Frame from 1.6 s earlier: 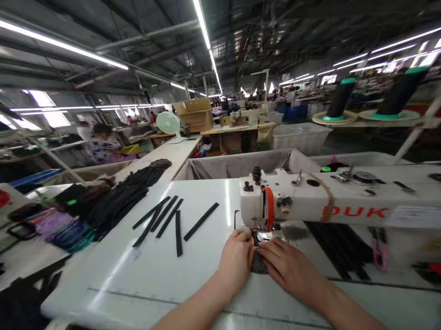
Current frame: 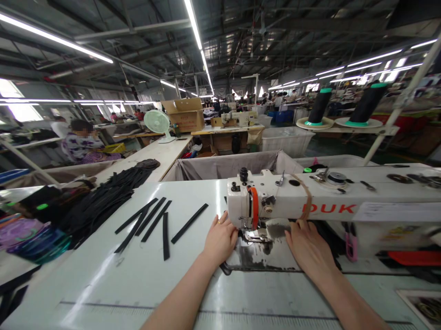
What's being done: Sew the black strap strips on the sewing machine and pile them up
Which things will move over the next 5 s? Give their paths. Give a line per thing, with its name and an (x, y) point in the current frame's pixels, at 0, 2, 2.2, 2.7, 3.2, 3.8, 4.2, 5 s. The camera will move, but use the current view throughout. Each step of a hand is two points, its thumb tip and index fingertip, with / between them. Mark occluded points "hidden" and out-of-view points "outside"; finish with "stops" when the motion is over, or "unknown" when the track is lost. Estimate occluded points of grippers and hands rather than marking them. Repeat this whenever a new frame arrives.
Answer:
black strap strip: (226, 206) (188, 223) stops
black strap strip: hidden (241, 257) (245, 258) (243, 261) (241, 260) (242, 258) (242, 262) (245, 267)
left hand: (234, 228)/(238, 233) (231, 237)/(235, 235) (240, 248)/(244, 248) (239, 243)/(243, 246) (238, 239)/(241, 245) (239, 241)/(243, 246) (239, 246)/(245, 248) (246, 248)/(248, 246)
right hand: (288, 229)/(287, 234) (251, 274)/(240, 269) (250, 268)/(241, 260) (243, 266)/(240, 262) (238, 264)/(240, 261) (241, 262)/(242, 262) (247, 266)/(238, 261) (251, 270)/(240, 263)

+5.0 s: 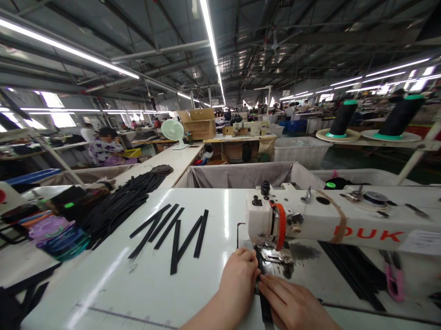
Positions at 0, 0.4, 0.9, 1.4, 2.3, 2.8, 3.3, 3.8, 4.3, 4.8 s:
black strap strip: (263, 291) (264, 287) (264, 280) (259, 261) (257, 252) (258, 252) (258, 253) (259, 252) (257, 251) (245, 251)
left hand: (264, 269)/(265, 266) (265, 268)/(265, 263) (258, 264)/(263, 270) (258, 266)/(264, 269) (257, 262)/(263, 262) (257, 262)/(261, 259) (257, 260)/(262, 261) (257, 259)/(260, 262) (252, 252)/(259, 257) (247, 264)/(255, 268)
right hand: (272, 297)/(258, 287) (278, 294)/(259, 283) (279, 294)/(261, 289) (281, 284)/(261, 277) (279, 277)/(261, 265) stops

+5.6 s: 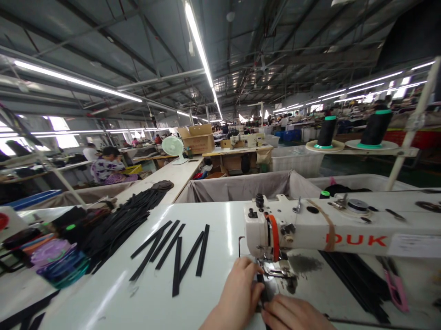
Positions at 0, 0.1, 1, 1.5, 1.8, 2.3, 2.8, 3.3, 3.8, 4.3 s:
black strap strip: (263, 295) (266, 298) (268, 305) (270, 313) (272, 312) (267, 293) (262, 272) (261, 270) (261, 269) (251, 258)
left hand: (258, 286)/(261, 277) (248, 275)/(254, 269) (270, 290)/(268, 277) (268, 283)/(266, 274) (259, 278)/(264, 278) (257, 276)/(265, 280) (259, 279)/(265, 288) (258, 282)/(263, 292) (257, 281)/(262, 291) (270, 276)/(262, 261)

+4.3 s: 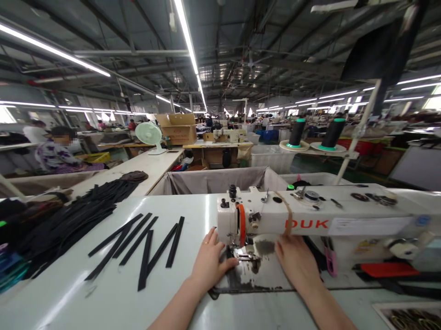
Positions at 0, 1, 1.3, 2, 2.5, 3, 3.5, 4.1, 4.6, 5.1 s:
black strap strip: (222, 246) (172, 248) stops
black strap strip: hidden (242, 286) (233, 284) (232, 290) (233, 287) (234, 285) (231, 270) (231, 255) stops
left hand: (237, 260)/(232, 248) (236, 265)/(232, 264) (224, 270)/(222, 268) (228, 262)/(231, 271) (228, 262)/(233, 269) (229, 262)/(233, 273) (229, 262)/(234, 268) (228, 260)/(233, 270) (229, 261)/(234, 263) (229, 261)/(233, 264)
right hand: (279, 244)/(273, 236) (239, 290)/(232, 273) (238, 288)/(232, 288) (244, 295)/(225, 281) (247, 291)/(227, 281) (246, 287)/(227, 279) (245, 288)/(234, 295) (246, 271)/(230, 263) stops

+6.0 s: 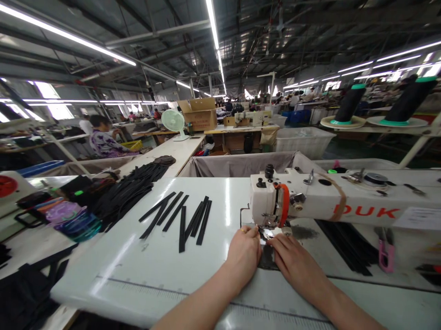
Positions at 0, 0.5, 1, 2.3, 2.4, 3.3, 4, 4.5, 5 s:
black strap strip: (260, 235) (259, 233) (255, 230) (264, 275) (269, 272) (267, 274) (267, 272) (269, 270) (266, 255)
left hand: (260, 240)/(264, 246) (258, 239)/(264, 247) (254, 226)/(259, 227) (270, 243)/(258, 242) (264, 235)/(251, 235) (255, 240)/(261, 243) (256, 246)/(261, 244) (257, 241)/(259, 240) (258, 240)/(265, 245)
right hand: (278, 250)/(267, 246) (278, 251)/(267, 246) (279, 251)/(268, 247) (275, 258)/(273, 256) (274, 263)/(264, 249) (281, 272)/(260, 260) (282, 271)/(260, 260) (279, 264)/(260, 255) (280, 269)/(269, 274)

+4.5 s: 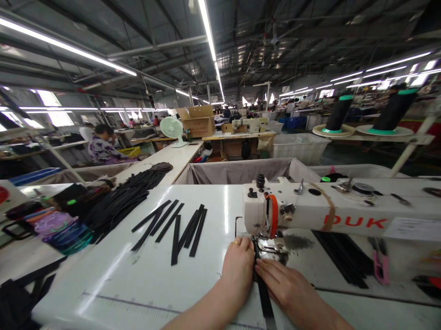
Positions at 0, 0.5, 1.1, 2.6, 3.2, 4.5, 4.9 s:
black strap strip: (263, 284) (260, 268) (256, 249) (213, 242) (196, 241) stops
black strap strip: hidden hidden hidden (324, 240) (278, 292) (263, 293) (265, 291)
left hand: (252, 253)/(254, 250) (253, 251)/(260, 257) (255, 255)/(257, 267) (219, 228)/(220, 232) (250, 251)/(247, 253) (259, 254)/(260, 259) (254, 250)/(258, 260)
right hand: (273, 278)/(254, 268) (274, 283)/(263, 289) (274, 269)/(257, 259) (322, 243)/(321, 243) (269, 276)/(253, 266) (278, 285)/(254, 268) (274, 277)/(253, 263)

